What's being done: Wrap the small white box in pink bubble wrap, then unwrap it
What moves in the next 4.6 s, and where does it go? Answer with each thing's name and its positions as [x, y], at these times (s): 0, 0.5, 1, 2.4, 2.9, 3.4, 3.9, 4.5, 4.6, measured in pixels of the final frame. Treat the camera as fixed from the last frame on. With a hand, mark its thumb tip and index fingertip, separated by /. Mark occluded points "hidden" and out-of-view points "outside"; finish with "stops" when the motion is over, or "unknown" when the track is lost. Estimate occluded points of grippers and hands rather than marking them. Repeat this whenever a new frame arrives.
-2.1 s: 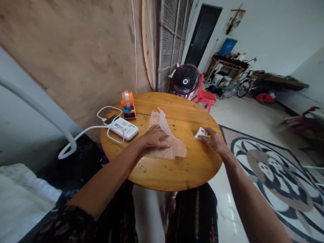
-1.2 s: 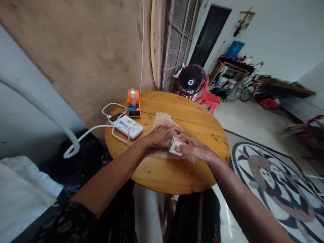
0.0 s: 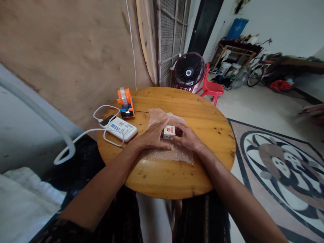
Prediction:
pink bubble wrap sheet: [169, 141] [169, 142] [170, 138] [168, 140] [173, 136] [176, 131] [174, 129] [170, 130] [170, 129]
left hand: [170, 149]/[170, 119] [169, 146]/[171, 121] [169, 137]/[174, 121] [166, 138]/[167, 126] [164, 147]/[166, 148] [169, 130]/[168, 131] [169, 129]/[168, 130] [169, 128]/[167, 126] [168, 128]/[167, 125]
right hand: [171, 138]/[169, 128] [170, 138]/[168, 127] [178, 126]/[179, 112] [178, 125]/[175, 116] [179, 123]/[175, 116] [182, 119]/[174, 121] [177, 130]/[175, 125] [175, 127]/[177, 129] [175, 127]/[175, 128]

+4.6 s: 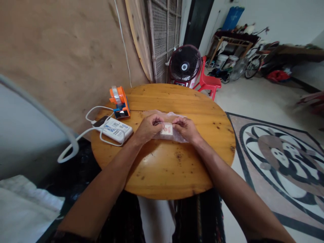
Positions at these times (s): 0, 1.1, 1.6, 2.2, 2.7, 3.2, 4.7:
pink bubble wrap sheet: [167, 127] [164, 129] [163, 127] [162, 126] [163, 125] [167, 122] [173, 122]
left hand: [165, 126]/[163, 123] [157, 126]/[158, 125] [149, 131]/[147, 135] [151, 130]/[148, 128] [160, 126]/[157, 128] [164, 125]/[163, 128] [165, 131]/[167, 133]
right hand: [172, 125]/[172, 125] [168, 131]/[164, 129] [169, 130]/[164, 128] [169, 130]/[165, 128] [169, 130]/[164, 128] [168, 130]/[164, 128] [174, 121]/[171, 118]

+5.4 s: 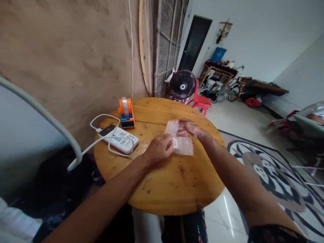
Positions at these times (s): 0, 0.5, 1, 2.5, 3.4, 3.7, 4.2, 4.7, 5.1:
pink bubble wrap sheet: [179, 138] [178, 139] [179, 138] [178, 137] [178, 136] [176, 134] [174, 135] [171, 133] [171, 134]
left hand: [171, 145]/[172, 145] [170, 144]/[171, 145] [171, 144]/[171, 145] [171, 144]/[171, 145] [172, 145]/[177, 143] [172, 145]/[178, 140] [171, 144]/[177, 130] [169, 145]/[173, 128] [175, 142]/[172, 143]
right hand: [177, 126]/[176, 123] [172, 127]/[174, 127] [186, 127]/[188, 129] [187, 142]/[190, 144] [183, 142]/[187, 130] [177, 137]/[183, 126] [176, 139]/[180, 126] [173, 147]/[174, 126] [176, 147]/[173, 126]

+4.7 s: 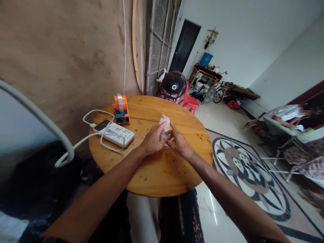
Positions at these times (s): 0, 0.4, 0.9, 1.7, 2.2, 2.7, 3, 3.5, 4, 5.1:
left hand: [163, 138]/[167, 124] [168, 136]/[165, 137] stops
right hand: [167, 141]/[168, 122] [169, 140]/[167, 122] [172, 133]/[172, 125] [171, 108]/[168, 114] [175, 104]/[171, 113] [165, 119]/[166, 113] [167, 112]/[168, 115] [167, 115]/[168, 115] [169, 112]/[168, 115] [175, 116]/[175, 116]

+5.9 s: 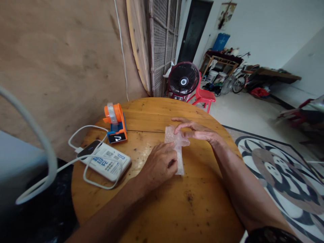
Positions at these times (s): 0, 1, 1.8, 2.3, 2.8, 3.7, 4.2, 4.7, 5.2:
pink bubble wrap sheet: [176, 144] [174, 146] [172, 145] [174, 147] [172, 147] [176, 168] stops
left hand: [173, 159]/[174, 165] [173, 159]/[174, 163] [174, 160]/[174, 164] [173, 160]/[174, 163] [174, 159]/[175, 161] [170, 160]/[165, 164] [165, 167]/[165, 168] [163, 181]/[174, 155] [167, 175]/[175, 159]
right hand: [182, 136]/[176, 135] [171, 128]/[175, 130] [171, 127]/[173, 121] [172, 127]/[175, 117] unknown

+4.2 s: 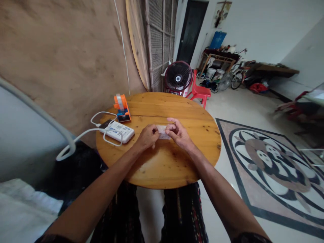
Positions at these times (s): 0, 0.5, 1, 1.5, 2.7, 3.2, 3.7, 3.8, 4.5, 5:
pink bubble wrap sheet: [163, 132] [163, 133] [164, 133] [165, 133] [167, 126] stops
left hand: [158, 133]/[158, 134] [157, 143]/[164, 126] [159, 139]/[165, 130] [164, 137]/[169, 128] [166, 124]/[167, 124] [168, 126]/[170, 120] [168, 125]/[170, 122] [168, 126]/[170, 122] stops
right hand: [166, 131]/[168, 120] [166, 136]/[165, 124] [170, 142]/[163, 129] [170, 143]/[166, 126] [167, 128]/[171, 113] [167, 128]/[171, 113] [169, 129]/[173, 113] [168, 129]/[172, 113] [171, 124]/[174, 112] [170, 121]/[170, 118]

